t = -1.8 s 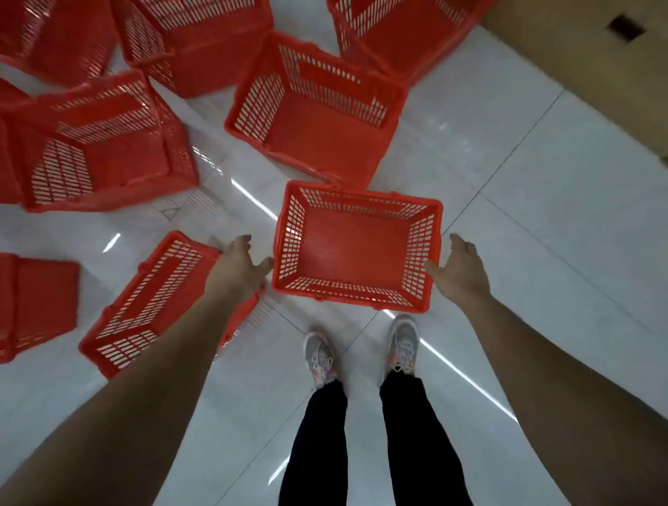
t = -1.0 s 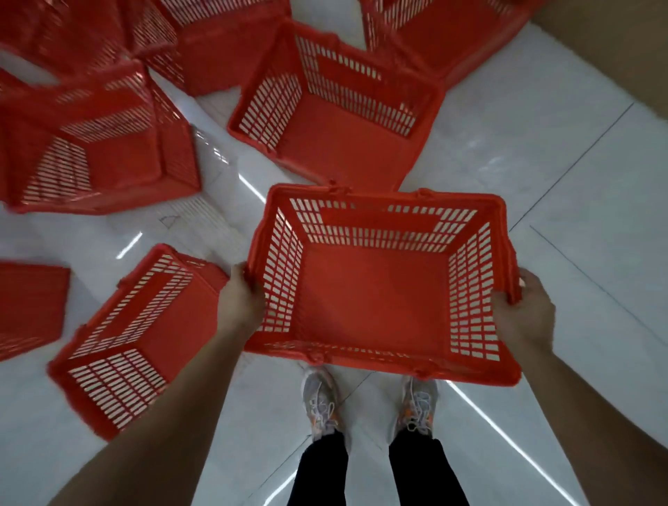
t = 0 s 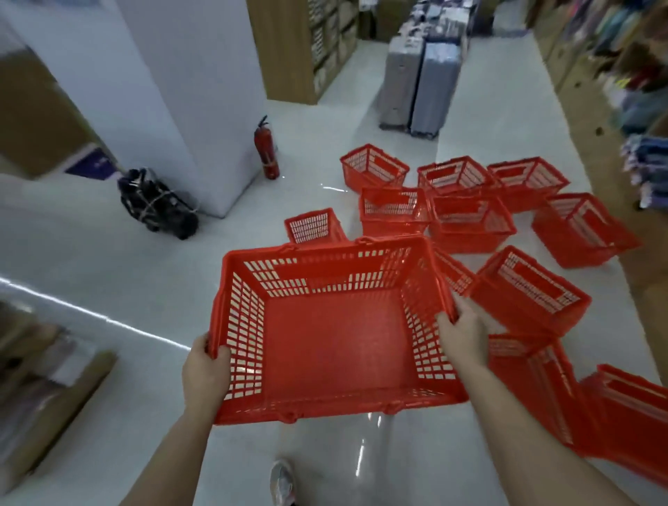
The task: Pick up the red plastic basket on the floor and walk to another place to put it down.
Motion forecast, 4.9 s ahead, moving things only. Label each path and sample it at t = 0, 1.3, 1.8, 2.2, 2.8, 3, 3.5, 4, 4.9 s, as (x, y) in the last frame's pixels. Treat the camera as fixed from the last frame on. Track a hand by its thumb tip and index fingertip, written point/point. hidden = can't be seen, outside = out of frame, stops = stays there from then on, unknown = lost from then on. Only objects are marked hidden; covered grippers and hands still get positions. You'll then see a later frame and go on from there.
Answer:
red plastic shopping basket: (336, 329) (238, 152) (287, 160) (312, 203) (315, 241) (313, 240) (315, 232) stops
red plastic shopping basket: (363, 365) (363, 365) (363, 365) (363, 365) (363, 365) (363, 365) (363, 365) (363, 365) (357, 350)
left hand: (223, 343)/(215, 335) (167, 132)/(167, 130) (250, 117)/(252, 120) (293, 162)/(293, 163) (297, 208)/(298, 206) (291, 210)/(291, 203) (314, 219)/(323, 215) (333, 266)/(348, 262) (361, 307)/(365, 307)
right hand: (442, 315)/(446, 294) (287, 138)/(293, 132) (309, 167)/(322, 168) (326, 213)/(335, 215) (319, 250)/(330, 252) (318, 248)/(331, 254) (325, 256)/(337, 267) (311, 329)/(314, 353) (350, 371)/(356, 374)

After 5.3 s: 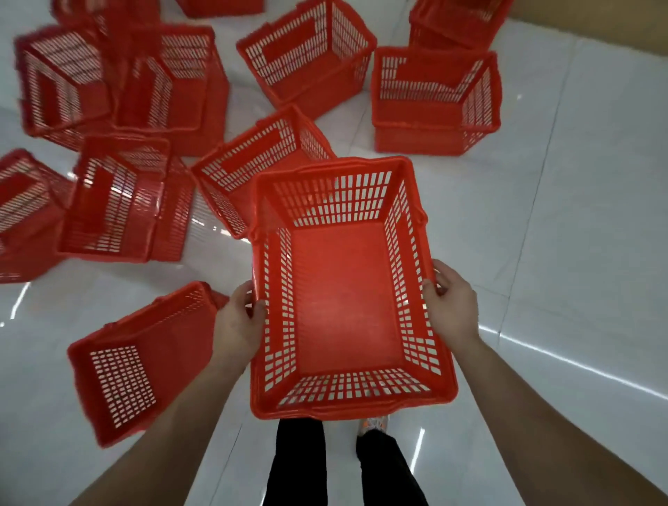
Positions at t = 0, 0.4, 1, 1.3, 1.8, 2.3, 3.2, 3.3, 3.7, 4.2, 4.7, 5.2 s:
red plastic shopping basket: (348, 290) (228, 315) (96, 376) (125, 367) (172, 357) (155, 368) (155, 368) (155, 368) (155, 368) (155, 368) hidden hidden
red plastic shopping basket: (259, 162) (259, 162) (259, 162) (259, 162) (259, 162) (259, 162) (259, 162) (270, 171) (271, 177) (221, 170) (167, 287) (158, 369)
left hand: (260, 300)/(259, 283) (43, 442)/(38, 418) outside (56, 482)/(52, 495) (155, 401)/(153, 421) (94, 303)/(77, 314) (219, 184)/(195, 189) (220, 188)/(197, 194) (201, 195)/(191, 190) (105, 215)/(81, 208) outside outside
right hand: (428, 276)/(423, 260) (246, 262)/(224, 236) outside (39, 324)/(2, 334) (126, 317)/(119, 311) (169, 215)/(176, 197) (304, 131)/(317, 119) (304, 135)/(314, 123) (304, 124)/(300, 113) (235, 46)/(227, 23) (89, 113)/(47, 98) (96, 280)/(80, 268)

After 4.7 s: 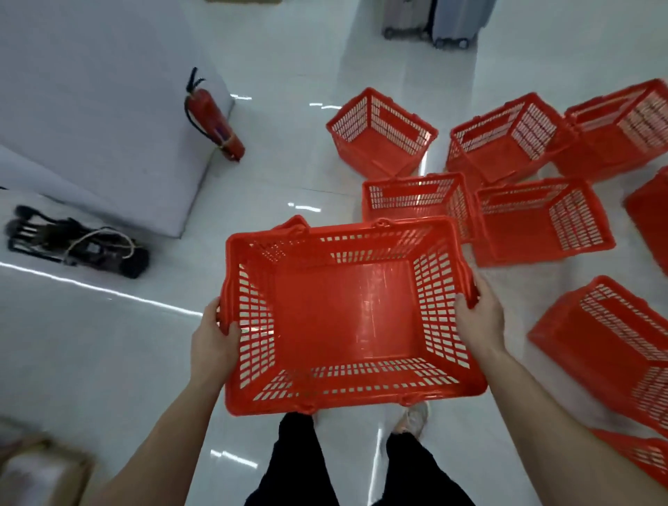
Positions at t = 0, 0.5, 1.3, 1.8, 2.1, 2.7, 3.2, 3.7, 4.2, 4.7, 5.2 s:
red plastic shopping basket: (351, 315) (294, 297) (295, 296) (310, 289) stops
red plastic shopping basket: (637, 454) (637, 454) (637, 454) (637, 454) (637, 454) (637, 454) (637, 454) (637, 454) (637, 454) outside outside
left hand: (234, 317)/(223, 297) (187, 246)/(183, 234) (251, 218)/(252, 206) (268, 253)/(278, 237) (299, 315)/(319, 291) outside outside outside outside (633, 465)/(625, 446) outside
right hand: (460, 297)/(463, 268) (347, 291)/(354, 275) (312, 312)/(326, 310) (306, 323)/(327, 333) (316, 402)/(343, 415) outside outside outside outside outside outside

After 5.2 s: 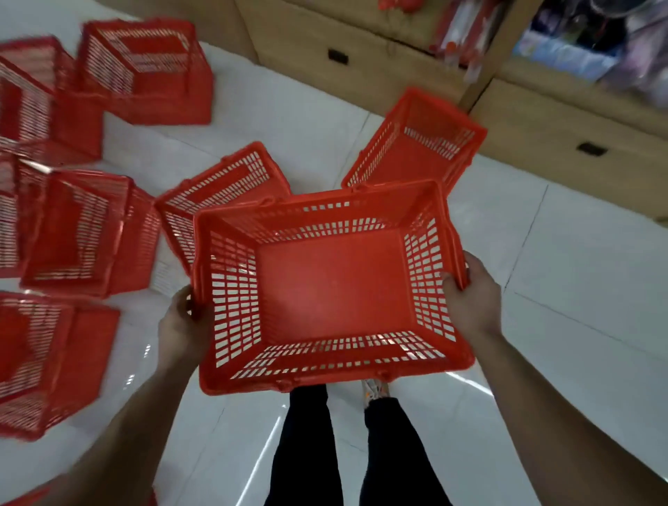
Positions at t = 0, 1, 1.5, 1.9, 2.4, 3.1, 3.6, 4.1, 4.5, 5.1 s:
red plastic shopping basket: (331, 287) outside outside outside outside outside outside stops
left hand: (213, 301)/(200, 291) outside outside outside outside outside outside outside outside outside
right hand: (446, 270)/(452, 252) outside outside outside outside outside outside outside outside outside

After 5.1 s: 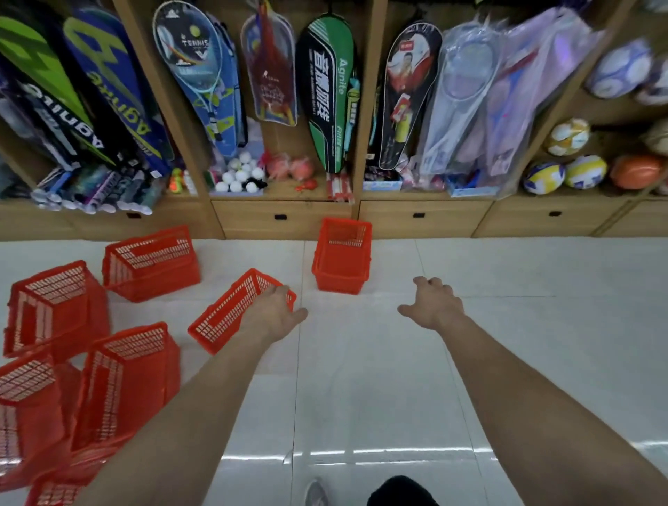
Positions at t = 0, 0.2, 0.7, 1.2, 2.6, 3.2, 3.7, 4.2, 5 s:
red plastic shopping basket: (342, 255) (342, 255) (342, 255) (342, 255) (344, 258) (352, 257) (363, 254) (350, 320) outside
left hand: (304, 310)/(285, 289) (333, 265)/(315, 248) (355, 194)/(337, 189) (328, 183)/(312, 191) (347, 275)/(341, 286) (352, 284)/(348, 291) (413, 296)/(410, 309) (450, 381)/(455, 406) outside
right hand: (400, 307)/(418, 281) (409, 267)/(426, 248) (416, 184)/(427, 175) (372, 160)/(375, 153) (360, 234)/(353, 227) (353, 225)/(349, 224) (333, 209)/(323, 212) (283, 255)/(272, 263) outside

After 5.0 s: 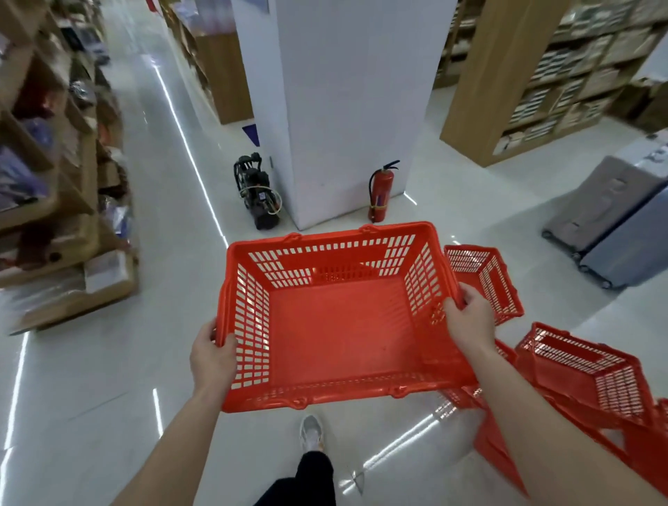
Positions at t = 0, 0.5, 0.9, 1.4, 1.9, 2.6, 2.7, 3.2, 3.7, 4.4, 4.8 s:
red plastic shopping basket: (342, 317) (332, 246) (337, 250) (339, 275) (338, 282) (350, 285) (350, 285) (350, 285) (350, 285) hidden hidden
left hand: (231, 330)/(223, 318) (255, 272)/(249, 269) (298, 293)/(288, 297) (334, 321)/(324, 323) (344, 330)/(331, 340) (359, 250)/(344, 251) (369, 237)/(354, 236) (470, 256)/(458, 244) (643, 421)/(631, 407) outside outside
right hand: (447, 300)/(449, 286) (397, 220)/(400, 213) (368, 215)/(366, 211) (356, 238)/(354, 235) (356, 254)/(355, 249) (404, 227)/(409, 219) (421, 222)/(427, 214) (565, 305)/(593, 309) outside outside outside

